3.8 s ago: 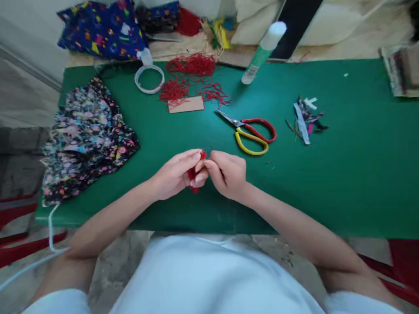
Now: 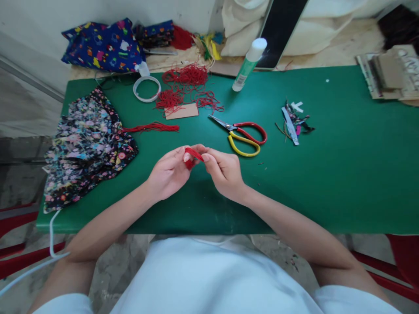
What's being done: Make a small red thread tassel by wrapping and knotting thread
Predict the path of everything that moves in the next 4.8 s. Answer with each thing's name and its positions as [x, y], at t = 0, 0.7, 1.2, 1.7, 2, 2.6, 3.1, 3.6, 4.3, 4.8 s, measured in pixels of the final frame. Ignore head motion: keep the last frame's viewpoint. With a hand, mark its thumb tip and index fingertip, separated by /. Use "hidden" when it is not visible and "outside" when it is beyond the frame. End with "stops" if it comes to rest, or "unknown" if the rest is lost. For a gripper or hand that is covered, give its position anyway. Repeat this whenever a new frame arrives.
small red thread tassel: [192, 154] [187, 158] [182, 157] [189, 156] [193, 159] [196, 165] [195, 164] [194, 164] [191, 160] [186, 158]
left hand: [189, 142]/[184, 161] [184, 138]/[182, 158] [177, 137]/[179, 154] [193, 145]/[187, 165] [197, 151]/[189, 168] [202, 156]/[189, 171] [199, 155]/[185, 171] [200, 154]/[185, 168] [196, 149]/[183, 166] [191, 146]/[178, 163]
right hand: [203, 153]/[207, 170] [195, 159]/[192, 167] [198, 156]/[196, 167] [201, 157]/[206, 161] [195, 162]/[195, 159] [199, 168]/[198, 168] [196, 168]/[198, 168] [196, 168]/[196, 166] [194, 162]/[194, 162] [189, 92]/[187, 92]

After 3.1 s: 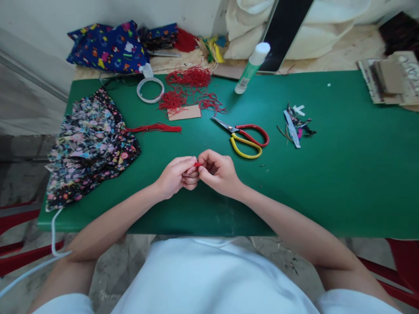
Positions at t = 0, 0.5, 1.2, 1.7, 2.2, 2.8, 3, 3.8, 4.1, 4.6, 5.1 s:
small red thread tassel: [198, 165] [196, 165] [193, 161] [189, 159] [190, 158] [190, 159] [191, 159] [191, 159] [191, 160] [190, 159] [193, 162]
single red thread strand: hidden hidden hidden hidden hidden hidden hidden [197, 67] [193, 54] [194, 98] [194, 151]
left hand: [201, 156]/[187, 172] [203, 155]/[187, 169] [199, 151]/[185, 167] [194, 147]/[180, 164] [194, 149]/[181, 164] [196, 148]/[182, 164] [196, 149]/[182, 165] [196, 148]/[182, 164] [197, 148]/[182, 165] [194, 149]/[181, 165] [192, 155]/[183, 166]
right hand: [199, 169]/[201, 169] [198, 169]/[198, 167] [196, 163]/[196, 163] [192, 93]/[190, 93] [186, 49]/[192, 58] [173, 73]/[176, 84] [195, 88]/[191, 90] [196, 60]/[198, 66] [199, 27]/[199, 34] outside [205, 150]/[202, 156]

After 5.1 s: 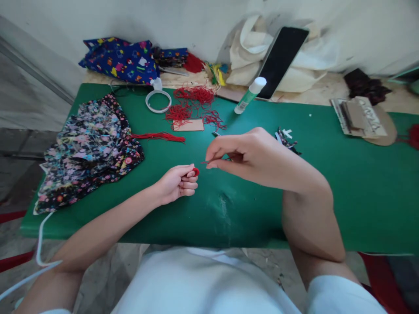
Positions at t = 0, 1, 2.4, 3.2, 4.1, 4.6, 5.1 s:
single red thread strand: [204, 163] [199, 170] hidden hidden hidden hidden [195, 173]
right hand: [214, 162]/[210, 168] [206, 166]/[202, 172] [195, 173]/[196, 175] [198, 172]/[198, 174] [198, 170]/[199, 173] [196, 169]/[197, 171] [194, 175]/[201, 172]

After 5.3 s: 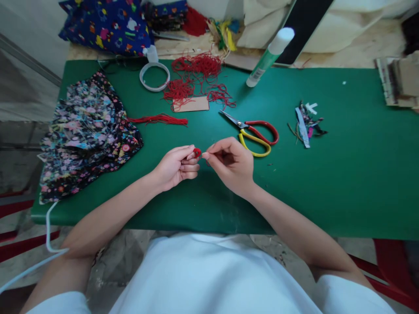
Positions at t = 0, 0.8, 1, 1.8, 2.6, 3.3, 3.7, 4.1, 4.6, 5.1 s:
small red thread tassel: [197, 153] [198, 153] [198, 153] [200, 157] [201, 158] [191, 154] [180, 146] [182, 147] [188, 153] [189, 154]
single red thread strand: [202, 156] [204, 153] [202, 154] hidden hidden [205, 153] [200, 150] [202, 149] [193, 160] [197, 152]
left hand: [195, 145]/[187, 157] [196, 146]/[188, 159] [196, 146]/[188, 159] [201, 149]/[189, 162] [201, 151]/[188, 163] [197, 146]/[174, 160] [187, 139]/[163, 149] [191, 139]/[167, 151] [196, 143]/[174, 154] [195, 145]/[175, 156]
right hand: [202, 155]/[211, 154] [208, 155]/[211, 159] [204, 157]/[204, 161] [208, 156]/[202, 153] [206, 156]/[207, 162] [214, 145]/[219, 147] [211, 144]/[218, 146] [218, 141]/[212, 141] [192, 161]/[186, 157] [201, 147]/[199, 153]

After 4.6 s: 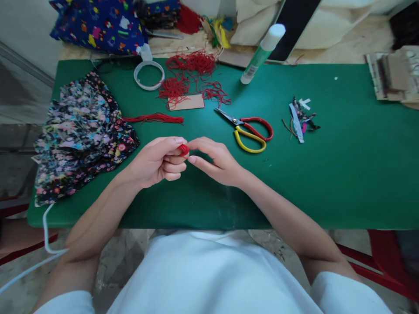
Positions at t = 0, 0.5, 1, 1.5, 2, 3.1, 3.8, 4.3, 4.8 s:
small red thread tassel: [183, 150] [184, 151] [185, 149] [188, 149] [192, 150] [194, 162] [193, 167] [192, 161] [198, 152]
single red thread strand: [189, 157] [193, 149] [190, 155] [196, 147] [197, 149] [209, 159] [210, 151] [210, 146] [214, 144]
left hand: [190, 140]/[169, 151] [190, 142]/[170, 153] [191, 142]/[172, 153] [195, 141]/[173, 153] [198, 143]/[176, 156] [196, 146]/[203, 152] [209, 149]/[202, 167] [204, 144]/[208, 155] [202, 152]/[200, 153]
right hand: [187, 158]/[182, 155] [196, 144]/[195, 150] [186, 163]/[194, 164] [200, 146]/[201, 155] [197, 149]/[194, 152] [200, 156]/[198, 160] [201, 152]/[202, 156] [199, 148]/[203, 151] [203, 147]/[203, 151]

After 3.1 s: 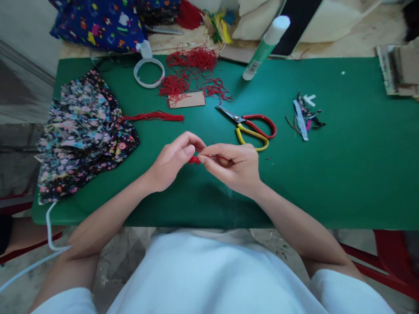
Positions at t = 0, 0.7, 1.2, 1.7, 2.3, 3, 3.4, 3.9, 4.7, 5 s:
small red thread tassel: [194, 160] [193, 165] [193, 159] [199, 151] [198, 150] [190, 162] [192, 165] stops
single red thread strand: [209, 157] [210, 149] [210, 144] [215, 143] [215, 142] [215, 144] [213, 149] hidden hidden hidden
left hand: [196, 144]/[203, 150] [209, 147]/[202, 165] [204, 142]/[208, 153] [202, 150]/[201, 151] [200, 147]/[199, 150] [203, 155]/[208, 149] [208, 157]/[202, 161] [210, 159]/[202, 163] [213, 159]/[201, 164] [208, 156]/[203, 162]
right hand: [200, 155]/[198, 159] [202, 150]/[202, 155] [199, 147]/[203, 150] [203, 145]/[203, 149] [205, 145]/[205, 150] [204, 146]/[204, 150] [199, 152]/[202, 154] [199, 154]/[198, 156] stops

